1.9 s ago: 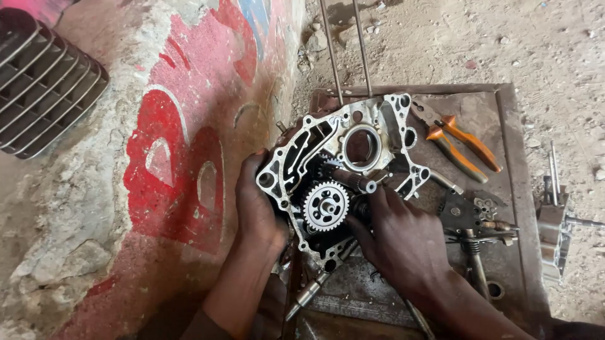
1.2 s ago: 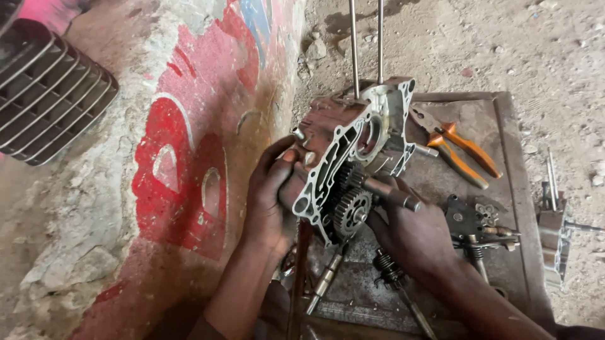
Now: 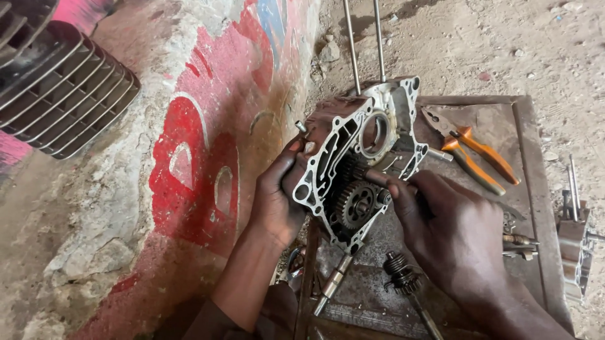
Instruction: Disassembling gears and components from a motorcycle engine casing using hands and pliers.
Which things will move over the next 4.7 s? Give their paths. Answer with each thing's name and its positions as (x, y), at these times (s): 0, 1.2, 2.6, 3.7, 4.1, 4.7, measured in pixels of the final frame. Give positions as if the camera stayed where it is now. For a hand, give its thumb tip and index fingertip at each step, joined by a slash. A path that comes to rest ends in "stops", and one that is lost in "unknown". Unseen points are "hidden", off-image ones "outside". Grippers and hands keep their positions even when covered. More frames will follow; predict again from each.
engine casing half with gears: (352, 165) (355, 163) (358, 161) (357, 161) (361, 162) (367, 162)
left hand: (296, 150)/(304, 138) (294, 151)/(303, 139) (310, 144)/(327, 144) (313, 149)/(328, 141) (313, 157)/(323, 159) (303, 157)/(312, 157)
right hand: (396, 187)/(418, 209) (376, 213)/(372, 172) (378, 203)/(375, 169) (379, 207)/(373, 171) (381, 207)/(376, 174) (388, 210)/(383, 177)

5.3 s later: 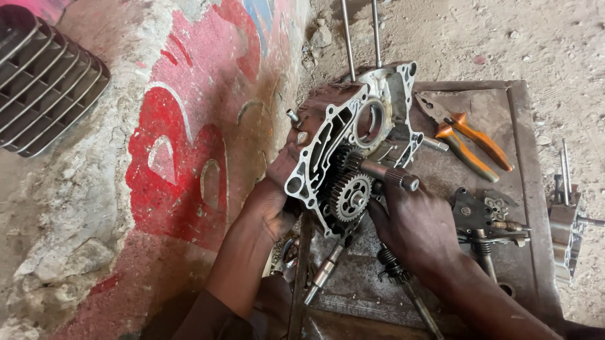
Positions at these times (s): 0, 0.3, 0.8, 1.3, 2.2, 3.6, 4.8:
left hand: (289, 148)/(297, 144) (296, 143)/(302, 138) (261, 146)/(267, 131) (299, 160)/(302, 132) (298, 159)/(296, 124) (294, 154)/(301, 120) (292, 150)/(310, 113)
right hand: (370, 202)/(369, 165) (370, 206)/(364, 164) (359, 197)/(358, 156) (360, 203)/(356, 164) (367, 189)/(357, 174) (357, 202)/(362, 168) (333, 222)/(373, 160)

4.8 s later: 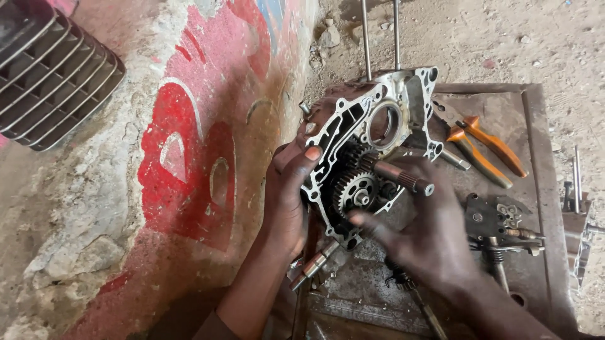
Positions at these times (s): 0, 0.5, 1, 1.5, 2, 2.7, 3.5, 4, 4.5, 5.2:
engine casing half with gears: (363, 155) (364, 156) (364, 154) (364, 153) (360, 153) (364, 155) (364, 155) (357, 154) (354, 153) (350, 152)
orange-handled pliers: (473, 139) (473, 139) (473, 139) (473, 139) (473, 139) (473, 139) (466, 131) (469, 130) (452, 145) (430, 201)
left hand: (317, 147)/(331, 110) (319, 149)/(334, 113) (317, 147)/(326, 152) (315, 144)/(329, 115) (312, 144)/(326, 112) (315, 148)/(301, 168) (315, 143)/(330, 108) (316, 143)/(300, 132) (319, 140)/(296, 174) (314, 140)/(304, 138)
right hand: (351, 222)/(393, 160) (341, 219)/(375, 169) (343, 218)/(377, 167) (379, 207)/(379, 164) (379, 207)/(379, 161) (378, 199)/(380, 163) (456, 168)/(458, 142) (474, 157)/(488, 167) (480, 180)/(457, 188) (488, 222)/(482, 234)

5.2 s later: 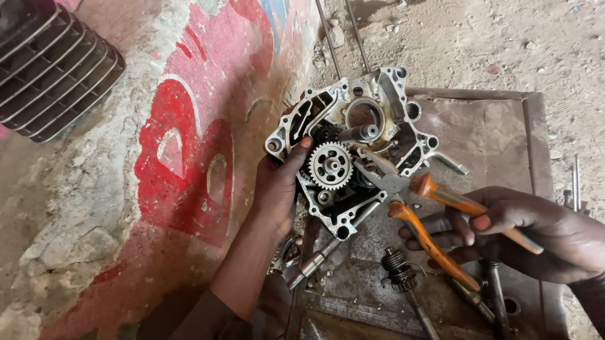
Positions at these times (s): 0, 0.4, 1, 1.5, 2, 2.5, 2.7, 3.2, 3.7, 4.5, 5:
orange-handled pliers: (423, 202) (419, 198) (405, 191) (397, 212) (395, 215) (422, 170) (416, 175) (408, 173) (408, 179) (408, 176) (402, 177)
left hand: (310, 138)/(302, 136) (309, 139)/(298, 139) (307, 138)/(296, 142) (304, 139)/(294, 144) (303, 138)/(290, 141) (305, 138)/(293, 143) (305, 137)/(290, 143) (305, 138)/(296, 141) (305, 138)/(296, 148) (304, 141)/(291, 152) (308, 143)/(276, 148)
right hand: (480, 225)/(474, 237) (475, 205)/(434, 221) (440, 176)/(436, 167) (395, 210)/(415, 209) (395, 236)/(399, 228) (432, 206)/(418, 170) (436, 219)/(414, 182) (432, 211)/(411, 175) (420, 222)/(412, 189) (436, 210)/(413, 184) (412, 209)/(403, 150)

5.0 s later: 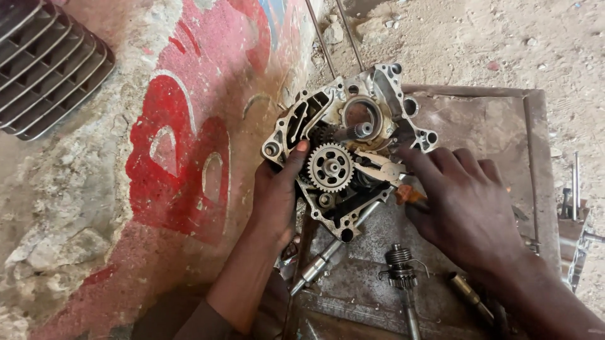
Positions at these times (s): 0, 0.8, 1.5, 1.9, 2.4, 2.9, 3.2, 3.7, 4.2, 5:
orange-handled pliers: (402, 179) (400, 180) (421, 189) (417, 174) (417, 184) (411, 166) (409, 161) (437, 147) (429, 159) (404, 156)
left hand: (305, 144)/(273, 148) (307, 141)/(277, 148) (307, 142)/(291, 148) (305, 144)/(292, 150) (305, 144)/(283, 155) (304, 149)/(296, 147) (302, 149)/(296, 146) (302, 149)/(295, 147) (305, 146)/(300, 147) (305, 147)/(303, 150)
right hand: (411, 211)/(403, 151) (410, 206)/(397, 163) (409, 197)/(408, 179) (419, 185)/(443, 158) (398, 208)/(416, 213) (433, 211)/(400, 148) (436, 188)/(419, 172) (485, 135)/(485, 146) (512, 84)/(494, 127) (453, 118)/(413, 91)

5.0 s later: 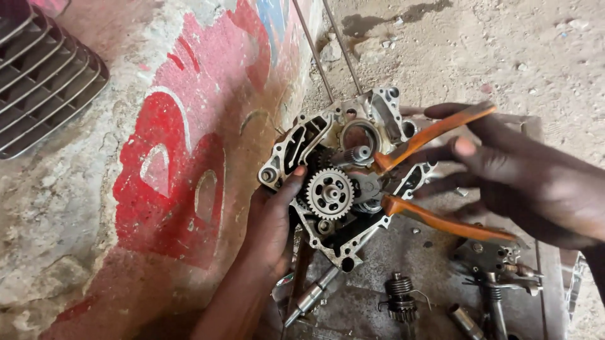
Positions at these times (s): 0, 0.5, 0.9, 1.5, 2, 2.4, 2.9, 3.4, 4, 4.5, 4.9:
orange-handled pliers: (406, 181) (405, 151) (402, 157) (397, 156) (396, 170) (399, 173) (404, 171) (395, 174) (421, 186) (457, 170) (482, 159)
small steel pin: hidden hidden hidden hidden hidden hidden hidden hidden (359, 188) (383, 183) (399, 179)
left hand: (305, 170)/(302, 170) (304, 167)/(287, 171) (304, 168)/(298, 161) (304, 167)/(274, 185) (301, 170)/(289, 178) (300, 170)/(281, 183) (302, 168)/(265, 188) (298, 168)/(282, 189) (303, 165)/(281, 177) (291, 165)/(297, 168) (295, 166)/(287, 184)
right hand: (459, 147)/(416, 115) (481, 137)/(452, 112) (450, 138)/(440, 139) (481, 161)/(429, 115) (457, 191)/(424, 128) (466, 177)/(472, 149) (457, 186)/(459, 124) (432, 174)/(432, 128) (501, 188)/(506, 119) unknown

